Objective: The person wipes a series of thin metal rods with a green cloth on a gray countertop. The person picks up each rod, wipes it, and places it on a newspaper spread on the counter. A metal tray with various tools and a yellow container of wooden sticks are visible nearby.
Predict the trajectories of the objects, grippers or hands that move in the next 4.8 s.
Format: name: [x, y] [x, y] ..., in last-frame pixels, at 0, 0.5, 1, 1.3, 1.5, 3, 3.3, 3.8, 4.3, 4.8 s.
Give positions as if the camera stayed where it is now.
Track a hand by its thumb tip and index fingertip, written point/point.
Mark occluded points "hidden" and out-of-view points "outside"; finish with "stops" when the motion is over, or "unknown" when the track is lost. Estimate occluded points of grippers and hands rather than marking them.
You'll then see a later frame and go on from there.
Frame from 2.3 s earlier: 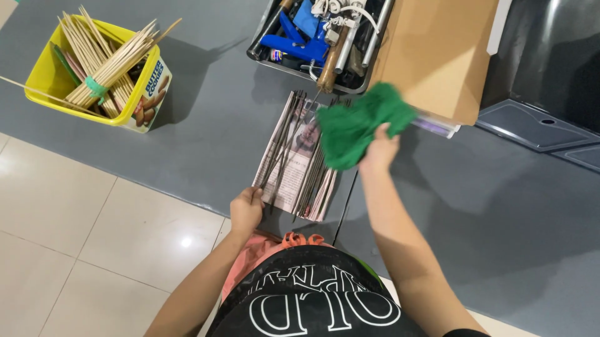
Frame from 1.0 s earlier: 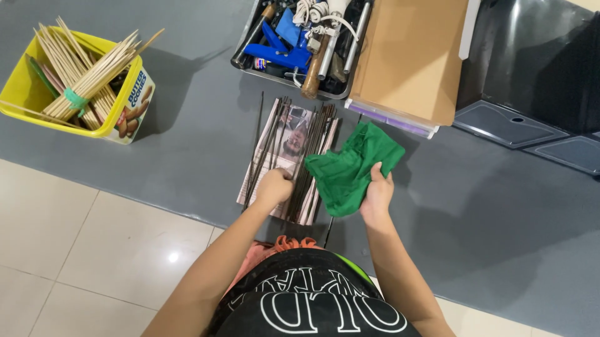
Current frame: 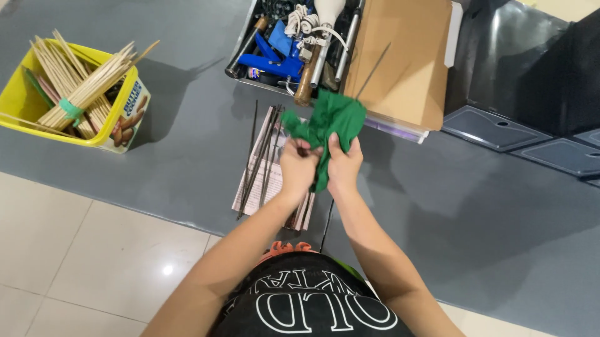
green cloth: [330, 126] [284, 180] [303, 182] [320, 184] [323, 186] [346, 177] [346, 126] [388, 71] [306, 168] [314, 176]
thin dark metal rod: [354, 99] [284, 152] [263, 155] [259, 159] [257, 160] hidden hidden hidden hidden hidden
thin dark metal rod: hidden hidden hidden hidden hidden [305, 161] [362, 116] [367, 103] [312, 154] [256, 165]
left hand: [319, 149]/[308, 146] [278, 107]/[278, 106] [263, 148]/[259, 145] [260, 157]/[247, 147] [256, 156]/[250, 153] [302, 170]/[302, 158] [327, 159]/[337, 146] [332, 128]/[327, 125] [313, 110]/[308, 107] [255, 145]/[256, 144]
right hand: [334, 134]/[338, 126] [290, 172]/[292, 157] [316, 167]/[315, 160] [336, 171]/[334, 165] [340, 173]/[338, 167] [367, 166]/[368, 158] [354, 135]/[360, 126] [405, 62]/[412, 53] [312, 160]/[316, 145] [322, 165]/[323, 157]

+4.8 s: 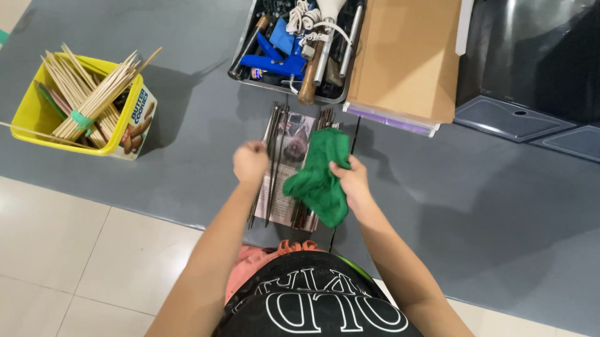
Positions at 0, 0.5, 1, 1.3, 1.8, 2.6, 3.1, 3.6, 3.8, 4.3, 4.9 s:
green cloth: [321, 176] [340, 178] [344, 180] [343, 180] [331, 160] [339, 135] [303, 172] [333, 185] [333, 187] [344, 187] [355, 185]
thin dark metal rod: hidden hidden [306, 172] [304, 171] [349, 150] [372, 117] [303, 151] [273, 166] [272, 169] hidden hidden
left hand: [261, 146]/[262, 145] [297, 177]/[289, 168] [300, 186]/[298, 177] [302, 188]/[297, 180] [332, 188]/[334, 184] [329, 158]/[325, 160] [293, 94]/[292, 96] [269, 131]/[267, 132] [279, 137]/[273, 130] [304, 170]/[299, 158] [311, 185]/[306, 182]
right hand: [328, 166]/[329, 157] [353, 164]/[355, 157] [358, 167]/[358, 161] [358, 167]/[357, 160] [346, 163]/[347, 153] [346, 147]/[351, 141] [311, 168]/[312, 153] [346, 173]/[345, 166] [347, 175]/[347, 167] [358, 175]/[358, 167] [370, 171]/[370, 166]

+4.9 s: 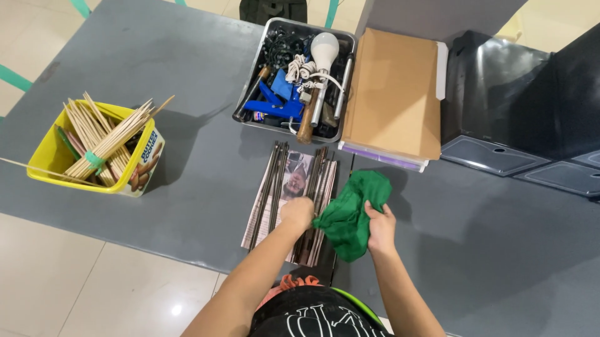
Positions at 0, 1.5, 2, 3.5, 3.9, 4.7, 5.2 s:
green cloth: [352, 214] [368, 159] [330, 168] [337, 214] [347, 200] [336, 174] [315, 202]
thin dark metal rod: [307, 201] [364, 183] [364, 144] hidden hidden hidden hidden
thin dark metal rod: hidden hidden hidden [301, 195] [340, 185] [369, 147] [313, 181]
left hand: [310, 214]/[305, 211] [340, 206]/[340, 205] [326, 196]/[331, 202] [297, 197]/[291, 193] [324, 198]/[330, 197] [339, 197]/[334, 197] [312, 138]/[311, 144]
right hand: [367, 201]/[367, 195] [389, 149]/[398, 140] [336, 182]/[342, 175] [348, 201]/[350, 192] [359, 189]/[363, 182] [344, 185]/[351, 179] [330, 214]/[323, 201]

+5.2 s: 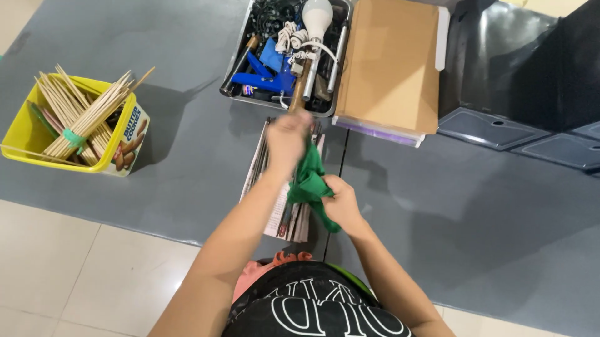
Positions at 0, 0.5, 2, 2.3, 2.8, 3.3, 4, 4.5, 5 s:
green cloth: [311, 183] [333, 184] [336, 185] [337, 184] [344, 166] [379, 133] [312, 194] [329, 198] [333, 197]
thin dark metal rod: [308, 161] [261, 174] [264, 172] hidden hidden hidden hidden hidden hidden
thin dark metal rod: hidden hidden hidden [295, 173] [346, 165] [356, 165] [314, 180] [262, 171] [241, 171]
left hand: [306, 116]/[305, 123] [261, 151]/[255, 146] [274, 172]/[274, 165] [298, 183]/[288, 179] [327, 201]/[325, 195] [312, 203]/[315, 196] [307, 145]/[305, 144] [265, 166]/[259, 166] [298, 187]/[289, 183]
right hand: [327, 194]/[319, 182] [341, 176]/[342, 170] [345, 175]/[346, 169] [348, 172]/[350, 167] [357, 156]/[361, 148] [399, 123]/[405, 116] [324, 197]/[316, 185] [336, 192]/[335, 185] [341, 187]/[340, 182]

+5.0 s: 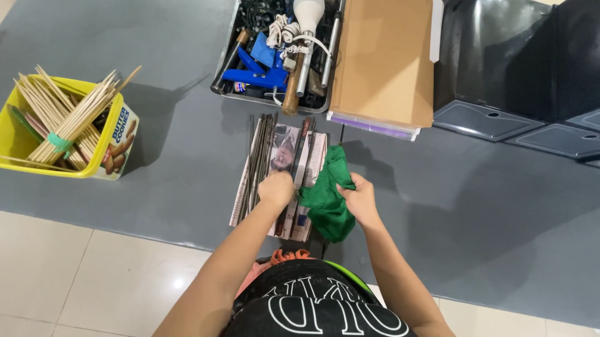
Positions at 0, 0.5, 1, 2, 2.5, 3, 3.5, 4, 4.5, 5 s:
green cloth: [329, 195] [346, 165] [387, 131] [318, 176] [323, 196] [335, 193] [338, 195] [330, 185] [337, 178] [360, 170]
thin dark metal rod: [293, 178] [345, 167] [356, 167] [315, 175] [250, 175] [258, 173] hidden hidden hidden hidden
flat hacksaw blade: [293, 174] [293, 174] [293, 174] [293, 174] [293, 174] [293, 174] [293, 174] [339, 160] [348, 159] [351, 148]
left hand: [294, 185]/[285, 180] [330, 195]/[327, 190] [320, 203]/[320, 194] [304, 152]/[304, 149] [243, 150]/[245, 153] [264, 164]/[259, 159] [291, 185]/[290, 184] [320, 189]/[325, 174] [308, 185]/[304, 181] [313, 187]/[316, 190]
right hand: [337, 184]/[336, 179] [357, 152]/[361, 143] [404, 124]/[414, 110] [332, 185]/[325, 170] [325, 188]/[323, 180] [341, 181]/[341, 172] [348, 178]/[349, 170] [329, 175]/[330, 165] [345, 168]/[352, 159] [375, 159]/[382, 153]

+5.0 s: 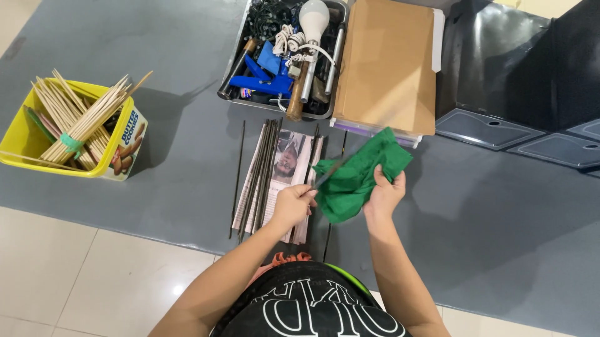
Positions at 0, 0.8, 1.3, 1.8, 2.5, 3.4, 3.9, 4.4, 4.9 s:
green cloth: [361, 175] [380, 145] [326, 167] [313, 202] [334, 215] [335, 218] [344, 203] [345, 201] [354, 194]
flat hacksaw blade: [352, 153] [349, 173] [279, 167] [282, 164] [279, 169] stops
left hand: [315, 192]/[318, 194] [304, 218]/[307, 221] [271, 215]/[272, 222] [273, 213]/[275, 202] [301, 190]/[300, 189] [299, 180]/[296, 176] [303, 185]/[304, 185] [313, 183]/[307, 190] [319, 186]/[314, 185]
right hand: [375, 165]/[383, 159] [393, 133]/[404, 123] [341, 149]/[347, 143] [313, 191]/[309, 182] [338, 193]/[332, 182] [339, 197]/[334, 187] [362, 183]/[362, 176] [363, 181]/[363, 174] [379, 170]/[377, 164]

